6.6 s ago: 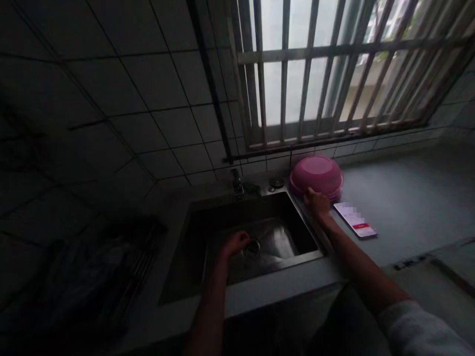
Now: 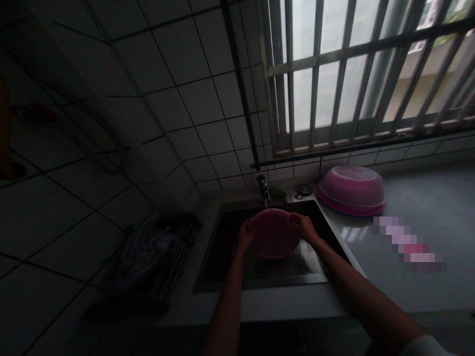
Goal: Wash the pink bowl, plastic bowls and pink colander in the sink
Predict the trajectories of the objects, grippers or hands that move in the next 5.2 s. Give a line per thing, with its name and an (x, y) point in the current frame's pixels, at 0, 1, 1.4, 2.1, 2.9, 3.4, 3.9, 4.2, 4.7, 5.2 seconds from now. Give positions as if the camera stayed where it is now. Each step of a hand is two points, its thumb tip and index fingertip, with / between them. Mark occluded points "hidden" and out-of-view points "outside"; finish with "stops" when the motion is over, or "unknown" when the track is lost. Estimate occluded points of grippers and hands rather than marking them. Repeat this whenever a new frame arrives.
small pink plastic bowl: (273, 233) (270, 228) (276, 234) (280, 234) (279, 248) (283, 241) (287, 233) (293, 239) (290, 230) (294, 237)
green scouring sponge: (277, 193) (277, 193) (277, 193) (280, 195) (282, 196) (276, 216) (269, 240) (280, 222) (274, 222) (279, 218)
left hand: (258, 229)/(253, 218) (250, 224)/(251, 218) (262, 227)/(262, 215) (269, 226)/(268, 215) (269, 228)/(271, 226) unknown
right hand: (291, 220)/(286, 216) (291, 226)/(286, 219) (290, 217)/(285, 212) (257, 183)/(255, 176) (281, 195)/(280, 194) unknown

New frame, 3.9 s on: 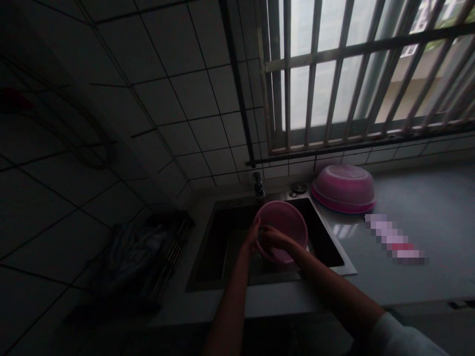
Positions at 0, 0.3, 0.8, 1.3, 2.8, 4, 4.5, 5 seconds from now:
green scouring sponge: (263, 238) (274, 220) (269, 220) (274, 217) (267, 228) (264, 240) (271, 226) (275, 220)
left hand: (260, 218)/(263, 218) (268, 220)/(269, 217) (265, 221)/(263, 212) (268, 220)/(270, 216) (266, 221)/(265, 217) (263, 220)/(263, 215) (267, 221)/(269, 217) (270, 224)/(268, 218)
right hand: (258, 234)/(259, 229) (271, 221)/(272, 217) (267, 221)/(265, 221) (271, 221)/(270, 219) (269, 231)/(264, 226) (266, 240)/(259, 235) (271, 229)/(268, 225) (273, 223)/(271, 221)

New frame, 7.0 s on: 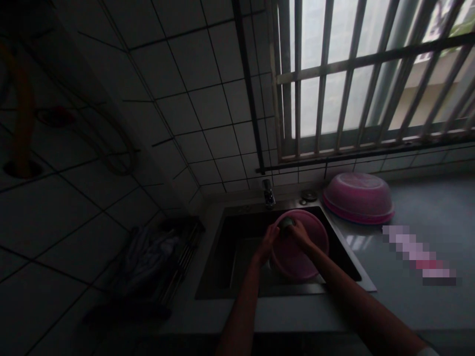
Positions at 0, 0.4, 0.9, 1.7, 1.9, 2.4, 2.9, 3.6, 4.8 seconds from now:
green scouring sponge: (286, 226) (274, 247) (274, 242) (278, 233) (280, 229) (283, 233) (281, 233) (285, 226) (279, 237)
left hand: (278, 229)/(279, 226) (273, 226)/(275, 224) (270, 225)/(278, 228) (273, 226)/(278, 224) (272, 225)/(278, 224) (274, 226)/(281, 225) (273, 223)/(278, 222) (279, 230)/(280, 225) (276, 227)/(280, 225)
right hand: (286, 227)/(283, 224) (275, 247)/(269, 240) (277, 246)/(269, 237) (280, 241)/(275, 230) (281, 238)/(276, 227) (280, 229)/(279, 225) (281, 229)/(287, 230) (281, 225)/(280, 226) (276, 237)/(275, 238)

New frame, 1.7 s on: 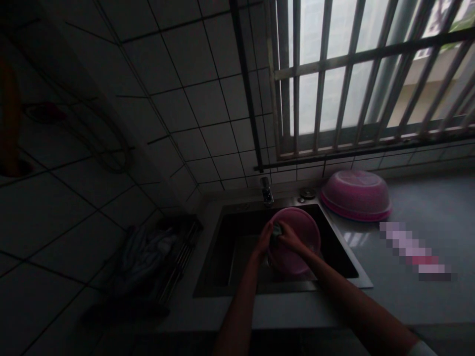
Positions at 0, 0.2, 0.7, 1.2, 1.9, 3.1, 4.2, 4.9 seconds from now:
green scouring sponge: (277, 230) (279, 227) (281, 231) (280, 231) (283, 224) (277, 235) (273, 247) (281, 228)
right hand: (278, 238)/(273, 228) (280, 236)/(275, 225) (278, 227)/(277, 223) (280, 227)/(286, 228) (280, 223)/(278, 224) (274, 235)/(273, 236) (272, 241)/(270, 241) (280, 225)/(279, 227)

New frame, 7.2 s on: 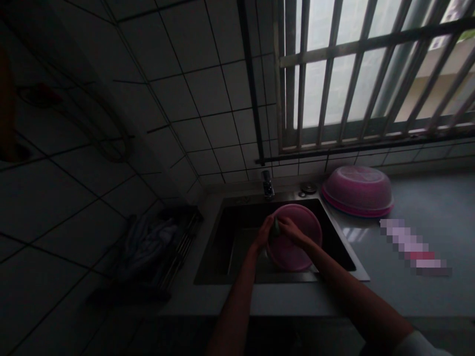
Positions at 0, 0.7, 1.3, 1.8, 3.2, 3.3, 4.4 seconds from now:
green scouring sponge: (276, 227) (275, 228) (273, 230) (275, 227) (270, 236) (269, 240) (278, 223)
right hand: (275, 224)/(274, 226) (274, 224)/(273, 225) (273, 224)/(273, 226) (274, 223)/(273, 225) (270, 230)/(269, 231) (269, 232)/(267, 233) (276, 219)/(275, 222)

